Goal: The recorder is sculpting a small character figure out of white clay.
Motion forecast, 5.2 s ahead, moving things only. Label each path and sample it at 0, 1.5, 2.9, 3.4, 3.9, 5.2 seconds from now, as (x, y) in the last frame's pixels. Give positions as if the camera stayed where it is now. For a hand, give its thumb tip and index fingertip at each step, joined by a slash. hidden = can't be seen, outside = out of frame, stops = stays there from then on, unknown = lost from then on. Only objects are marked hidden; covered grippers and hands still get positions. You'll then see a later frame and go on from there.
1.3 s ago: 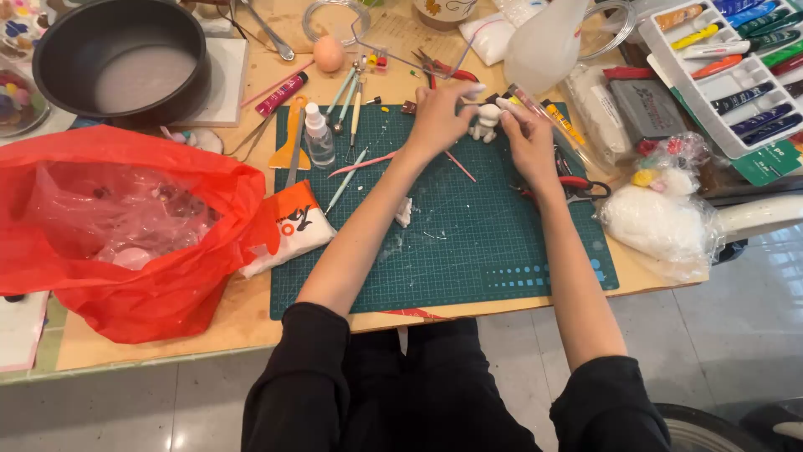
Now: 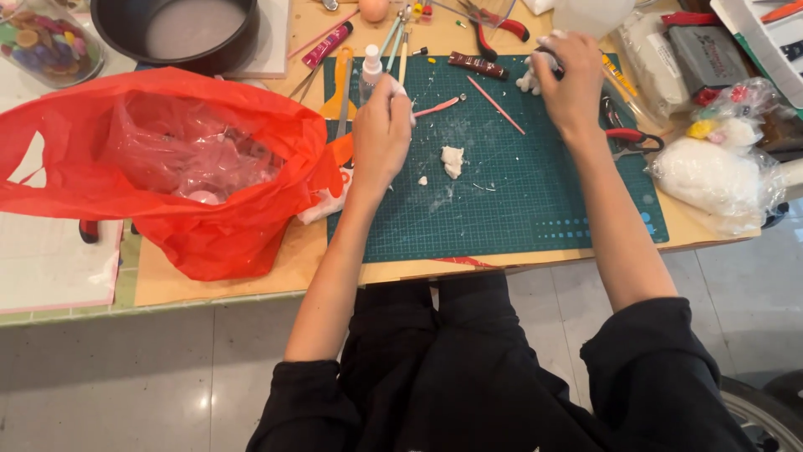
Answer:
left hand: (402, 96)/(404, 104) (453, 166)/(444, 149) (461, 147)/(456, 130) (462, 149)/(461, 128) (456, 144)/(452, 128) (474, 147)/(478, 109)
right hand: (535, 62)/(541, 43) (472, 143)/(463, 124) (475, 137)/(463, 130) (471, 144)/(461, 142) (473, 143)/(460, 135) (493, 134)/(475, 140)

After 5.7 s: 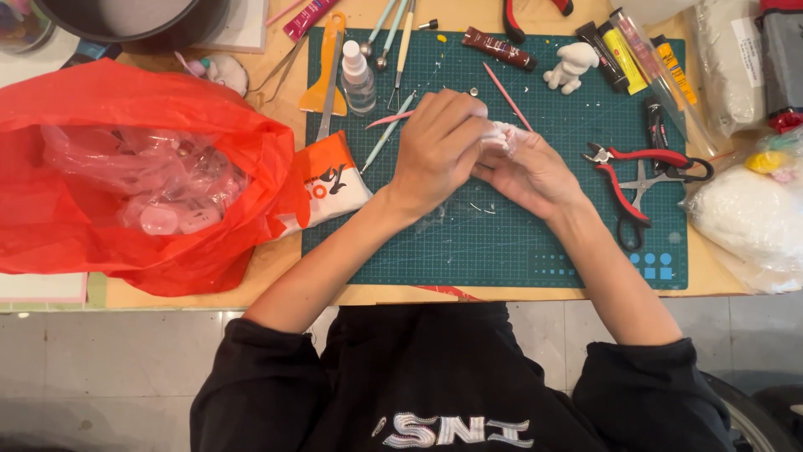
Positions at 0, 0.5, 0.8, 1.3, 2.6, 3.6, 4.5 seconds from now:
small piece of white clay: (498, 133) (505, 135) (505, 136) (497, 129) (475, 117) (465, 118) (489, 119)
left hand: (481, 139)/(486, 128) (489, 143)/(495, 127) (490, 141)/(510, 113) (491, 135)/(492, 128) (468, 117)/(481, 101) (463, 109)/(484, 122) (476, 116)/(486, 137)
right hand: (506, 139)/(482, 134) (515, 135)/(485, 132) (504, 138)/(482, 131) (508, 125)/(482, 135) (527, 112)/(489, 127) (542, 103)/(501, 118) (501, 131)/(492, 121)

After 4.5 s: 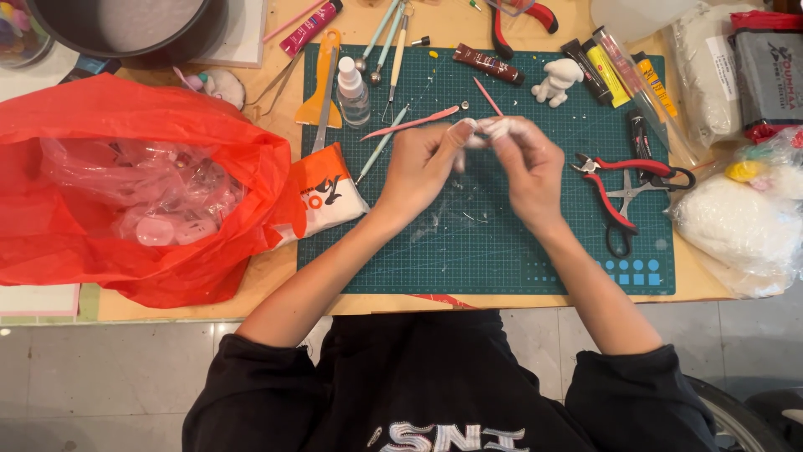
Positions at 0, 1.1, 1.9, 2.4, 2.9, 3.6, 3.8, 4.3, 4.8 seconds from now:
small piece of white clay: (481, 129) (495, 145) (493, 148) hidden hidden hidden hidden hidden hidden
left hand: (468, 126)/(478, 147) (484, 156)/(498, 127) (487, 163)/(495, 134) (504, 161)/(508, 143) (508, 177)/(519, 146) (515, 195)/(525, 162) (508, 185)/(527, 154) (506, 185)/(520, 147) (517, 190)/(533, 157)
right hand: (493, 142)/(484, 131) (501, 144)/(488, 149) (502, 140)/(483, 146) (565, 100)/(470, 93) (606, 81)/(491, 54) (619, 101)/(501, 63) (599, 105)/(478, 76) (629, 101)/(508, 61) (623, 108)/(508, 63)

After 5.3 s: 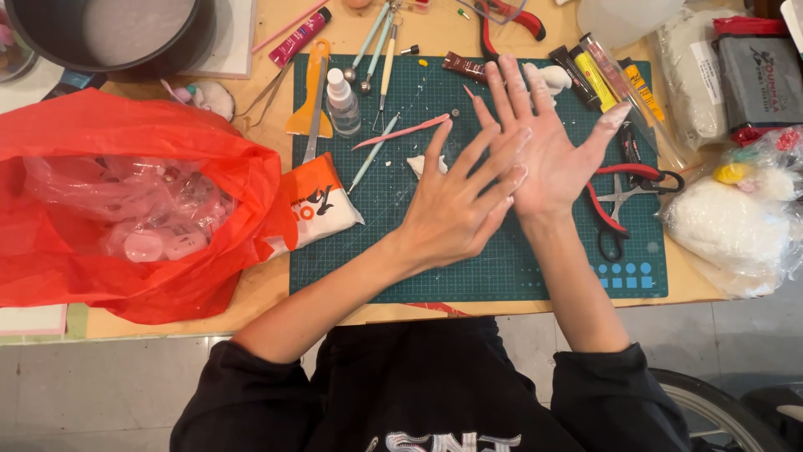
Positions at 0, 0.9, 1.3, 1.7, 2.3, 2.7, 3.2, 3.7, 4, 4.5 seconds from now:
small piece of white clay: hidden (468, 143) (464, 140) (460, 144) (462, 145) (455, 142) (466, 147) (432, 129) (442, 130) (442, 138)
left hand: (503, 207)/(520, 172) (458, 144)/(464, 128) (458, 149)/(464, 126) (446, 150)/(457, 129) (455, 152)/(467, 129) (437, 141)/(447, 134) (451, 155)/(468, 132) (429, 124)/(439, 128) (437, 137)/(450, 111) (434, 128)/(447, 148)
right hand: (625, 112)/(520, 62) (469, 140)/(442, 148) (467, 139)/(448, 141) (467, 142)/(443, 137) (476, 141)/(449, 143) (470, 144)/(440, 146) (471, 145)/(452, 144) (482, 129)/(442, 147) (511, 116)/(475, 127) (508, 120)/(465, 134)

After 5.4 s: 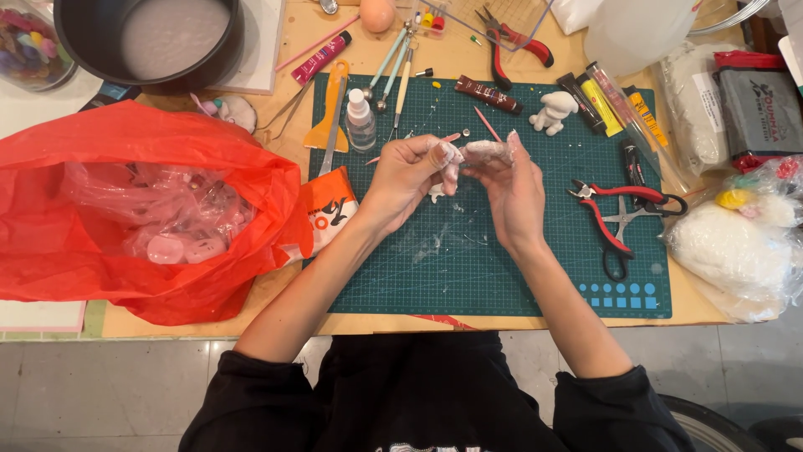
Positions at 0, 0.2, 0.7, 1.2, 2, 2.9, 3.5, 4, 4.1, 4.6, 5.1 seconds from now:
small piece of white clay: (450, 153) (458, 157) (479, 179) hidden hidden hidden hidden hidden hidden hidden (524, 184)
left hand: (442, 149)/(457, 159) (454, 160)/(470, 149) (476, 186)/(492, 174) (489, 201)/(513, 185) (516, 224)/(526, 193) (508, 209)/(523, 178) (509, 208)/(524, 180) (516, 226)/(532, 195) (515, 208)/(532, 181) (512, 227)/(529, 198) (509, 210)/(524, 181)
right hand: (517, 139)/(473, 148) (527, 135)/(476, 142) (556, 134)/(480, 110) (570, 132)/(488, 105) (609, 135)/(521, 91) (612, 136)/(522, 91) (612, 136)/(520, 88) (630, 142)/(545, 85) (616, 140)/(530, 89) (637, 143)/(553, 87) (618, 146)/(537, 88)

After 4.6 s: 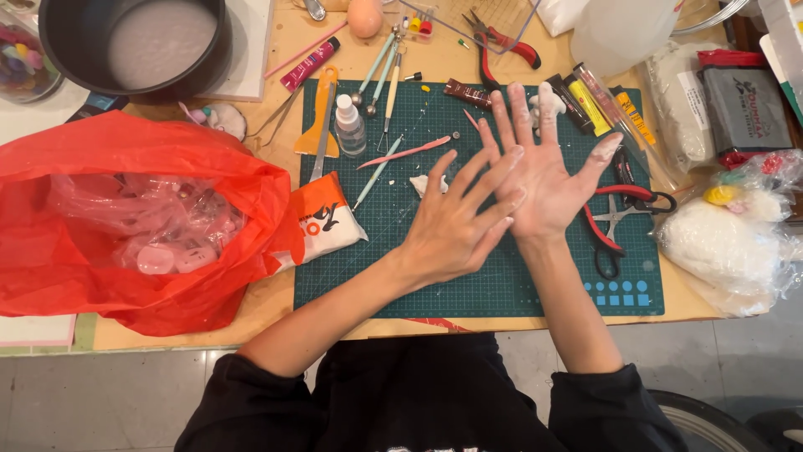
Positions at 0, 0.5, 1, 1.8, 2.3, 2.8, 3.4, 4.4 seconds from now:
small piece of white clay: hidden (515, 184) hidden hidden (517, 193) (460, 154) (462, 158) (506, 126)
curved pink sculpting tool: (405, 152) (405, 152) (405, 152) (405, 152) (405, 152) (405, 152) (405, 152) (415, 128)
left hand: (504, 227)/(520, 198) (500, 210)/(514, 181) (509, 227)/(526, 200) (508, 221)/(522, 190) (507, 214)/(518, 190) (446, 156)/(448, 141) (451, 164)/(455, 150) (388, 164)/(396, 154)
right hand: (626, 141)/(541, 86) (606, 144)/(525, 87) (616, 145)/(538, 84) (618, 145)/(538, 85) (615, 142)/(536, 82) (477, 153)/(447, 156) (476, 161)/(450, 154) (517, 132)/(499, 121)

